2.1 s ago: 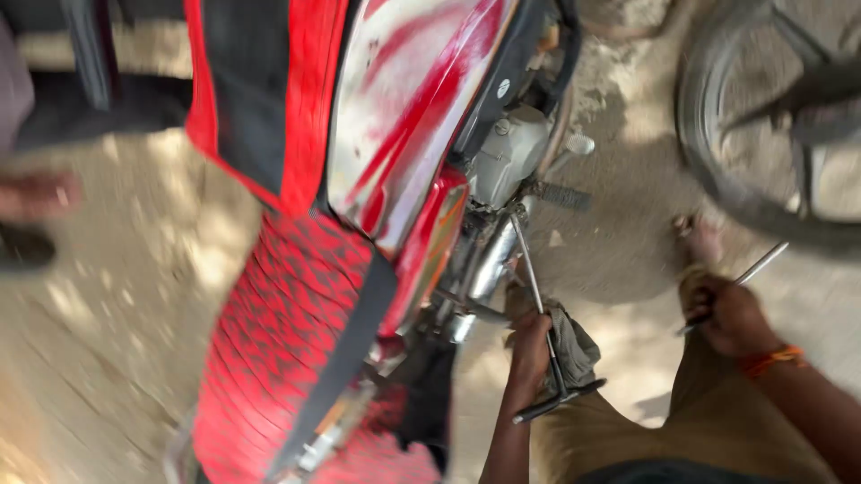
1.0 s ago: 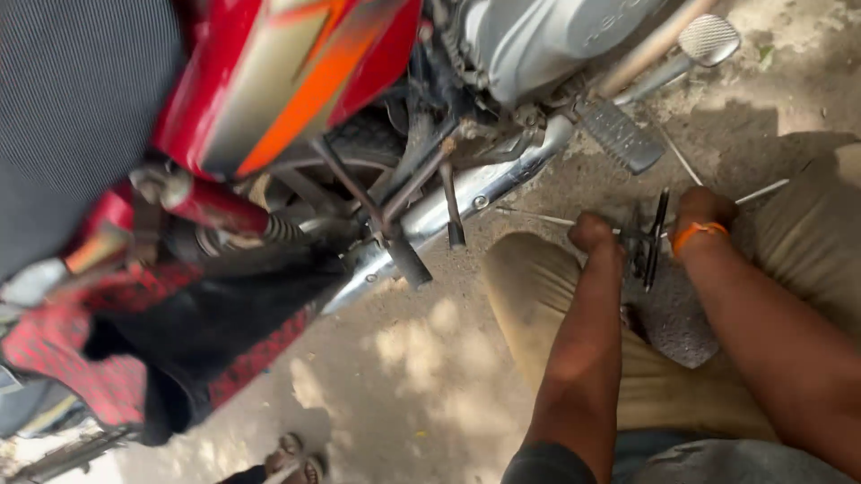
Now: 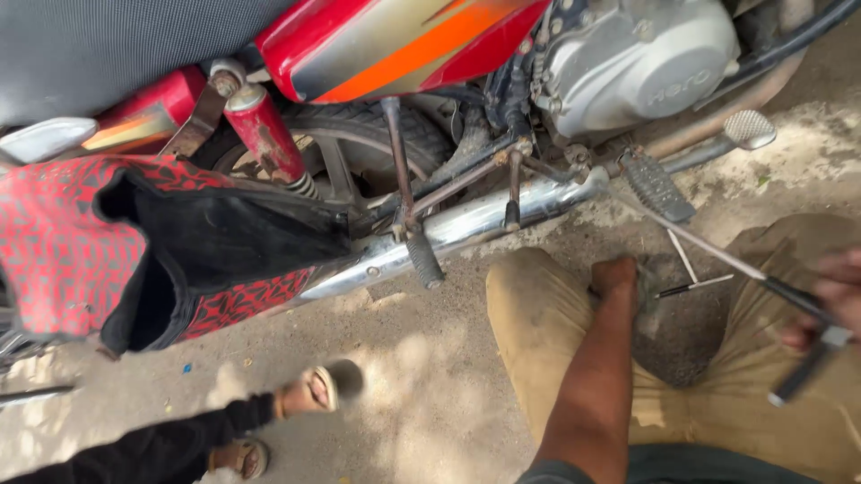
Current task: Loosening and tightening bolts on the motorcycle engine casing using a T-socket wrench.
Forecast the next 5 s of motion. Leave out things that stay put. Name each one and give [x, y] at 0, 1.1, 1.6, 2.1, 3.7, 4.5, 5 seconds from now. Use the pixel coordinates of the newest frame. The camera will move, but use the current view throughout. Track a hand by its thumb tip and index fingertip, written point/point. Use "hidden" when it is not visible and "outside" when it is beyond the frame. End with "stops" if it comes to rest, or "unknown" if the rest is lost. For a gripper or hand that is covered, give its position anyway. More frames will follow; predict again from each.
T-socket wrench with black handle: [733, 262] [584, 152] [761, 167] [707, 158] stops
T-socket wrench with silver and black handle: [683, 258] [683, 258] [683, 258] [649, 228] hidden [523, 157] [498, 127]
grey cloth rag: [643, 293] [646, 277] [626, 276] [611, 248] [608, 289] stops
left hand: [628, 259]/[629, 270] [632, 275]/[630, 274] [603, 261]/[602, 259] [622, 275]/[618, 255] [621, 207]/[615, 211] [569, 123]/[547, 98] [558, 172]/[590, 166]
right hand: [771, 289]/[757, 276] [700, 253]/[690, 238] [824, 228]/[830, 224] [654, 253]/[661, 235] unknown

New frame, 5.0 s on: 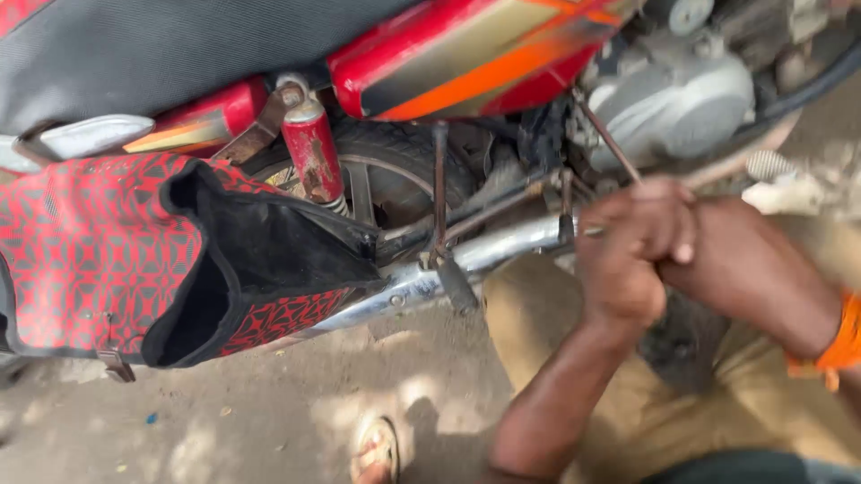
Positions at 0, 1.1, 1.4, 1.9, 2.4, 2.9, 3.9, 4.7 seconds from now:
T-socket wrench with silver and black handle: [632, 172] [689, 183] [707, 184] [698, 193] [701, 196] [713, 208] [699, 205] [700, 196]
left hand: [686, 226]/[702, 222] [644, 142]/[678, 156] [647, 117]/[699, 126] [632, 133]/[714, 130] [619, 131]/[698, 130] [618, 122]/[689, 126] [603, 123]/[664, 128] [596, 126]/[658, 128]
right hand: [668, 252]/[675, 240] [795, 243]/[804, 206] [744, 171]/[766, 165] [639, 156]/[725, 165] [743, 231]/[774, 210] [775, 331]/[783, 294] [778, 379]/[756, 379] outside

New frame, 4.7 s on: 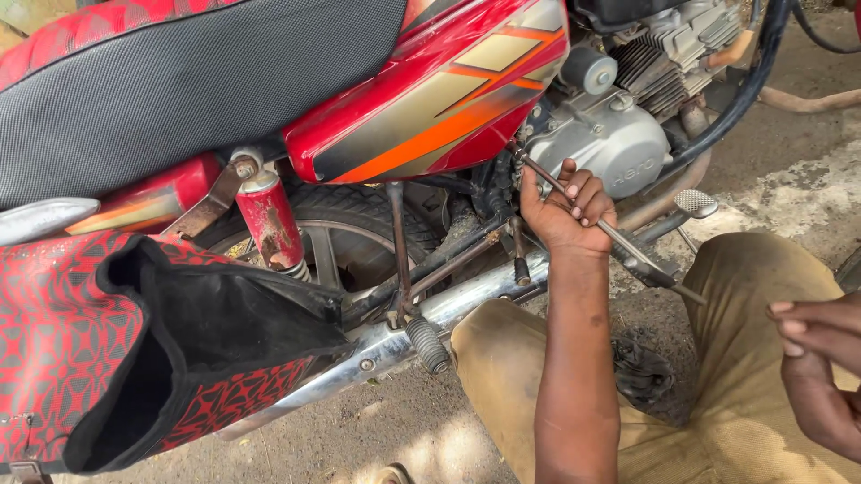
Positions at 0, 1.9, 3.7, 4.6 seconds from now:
T-socket wrench with silver and black handle: [599, 222] [616, 223] [617, 219] [605, 233]
left hand: [519, 168]/[570, 166] [605, 207]/[614, 220] [602, 201]/[615, 195] [593, 210]/[606, 189]

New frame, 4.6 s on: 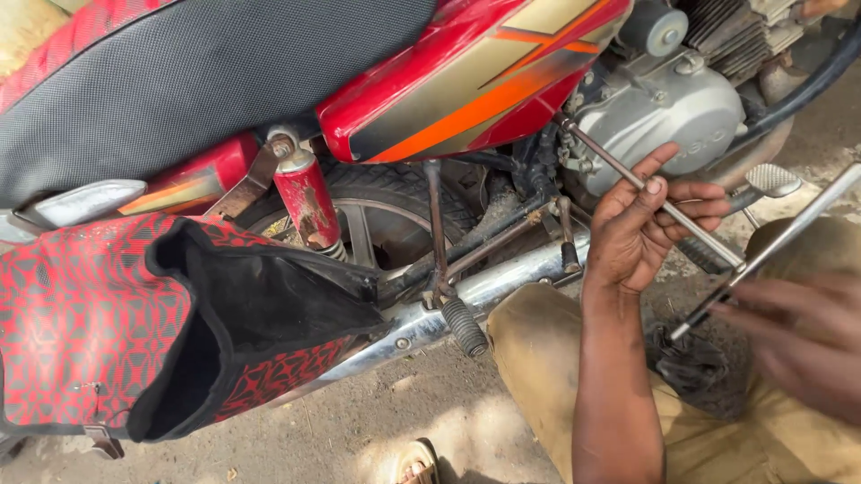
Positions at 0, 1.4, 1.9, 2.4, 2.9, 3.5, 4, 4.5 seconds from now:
T-socket wrench with silver and black handle: [669, 208] [680, 207] [679, 198] [690, 203] [684, 203] [695, 216] [692, 209] [692, 207]
left hand: [657, 182]/[673, 159] [614, 128]/[650, 134] [613, 127]/[638, 130] [608, 127]/[638, 128] [598, 134]/[630, 131] [716, 238]/[731, 216] [731, 220]/[727, 235] [708, 236]/[708, 236]
right hand: [753, 330]/[719, 309] [766, 286]/[752, 258] [796, 342]/[781, 329] [776, 288]/[756, 246] [764, 304]/[767, 267] [785, 286]/[793, 292] [746, 307]/[776, 267] [790, 309]/[799, 285]

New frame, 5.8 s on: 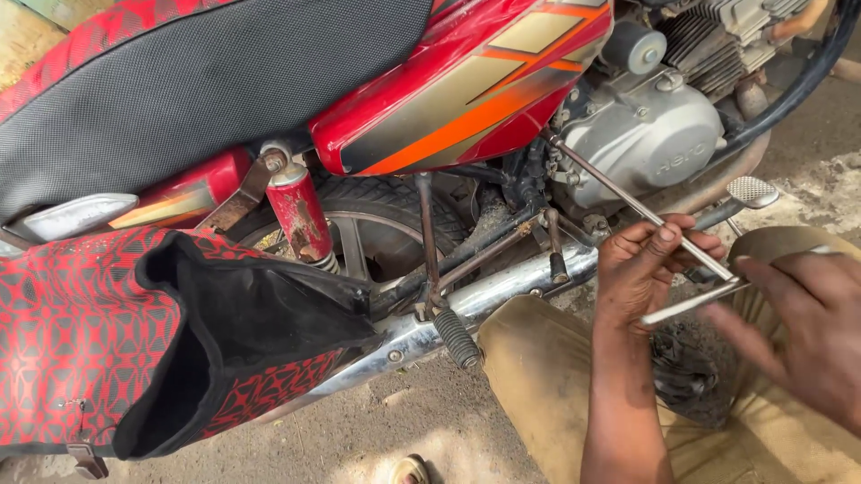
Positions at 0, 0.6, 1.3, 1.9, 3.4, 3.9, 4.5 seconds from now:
T-socket wrench with silver and black handle: [657, 222] [644, 230] [654, 222] [659, 222] [659, 232] [684, 218] [767, 189]
kick-start lever: [554, 245] [554, 245] [554, 245] [554, 245] [554, 245] [554, 245] [577, 212]
left hand: [672, 230]/[684, 233] [638, 223]/[661, 224] [644, 211]/[666, 206] [643, 207]/[659, 199] [619, 198]/[633, 185] [662, 221]/[646, 217] [618, 201]/[595, 199]
right hand: [710, 299]/[750, 273] [713, 285]/[737, 264] [733, 346]/[728, 328] [734, 318]/[728, 297] [734, 329]/[762, 278] [753, 294]/[757, 267] [830, 265]/[816, 240]

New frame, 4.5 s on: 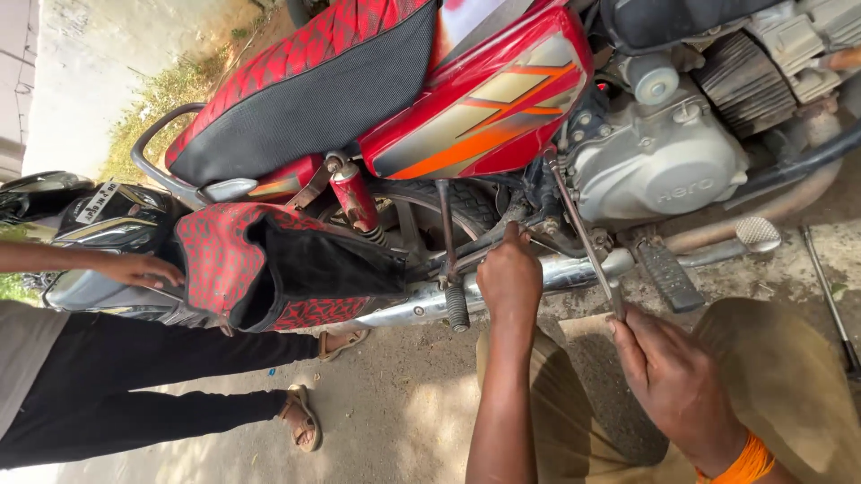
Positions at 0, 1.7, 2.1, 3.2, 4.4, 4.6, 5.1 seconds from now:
T-socket wrench with silver and black handle: [592, 255] [657, 292] [517, 279] [538, 289] [517, 282] [534, 277] [527, 275]
kick-start lever: [518, 235] [506, 294] [552, 284] [601, 224] [534, 221] stops
left hand: [524, 236]/[514, 230] [499, 303]/[492, 254] [550, 298]/[521, 252] [609, 308]/[596, 240] [521, 294]/[529, 294] [539, 291]/[548, 295] [525, 280]/[537, 284]
right hand: [618, 331]/[623, 308] [685, 361]/[699, 359] [533, 325]/[556, 303] [558, 337]/[563, 329] [625, 386]/[615, 394] [715, 414]/[737, 413] [548, 350]/[566, 325]

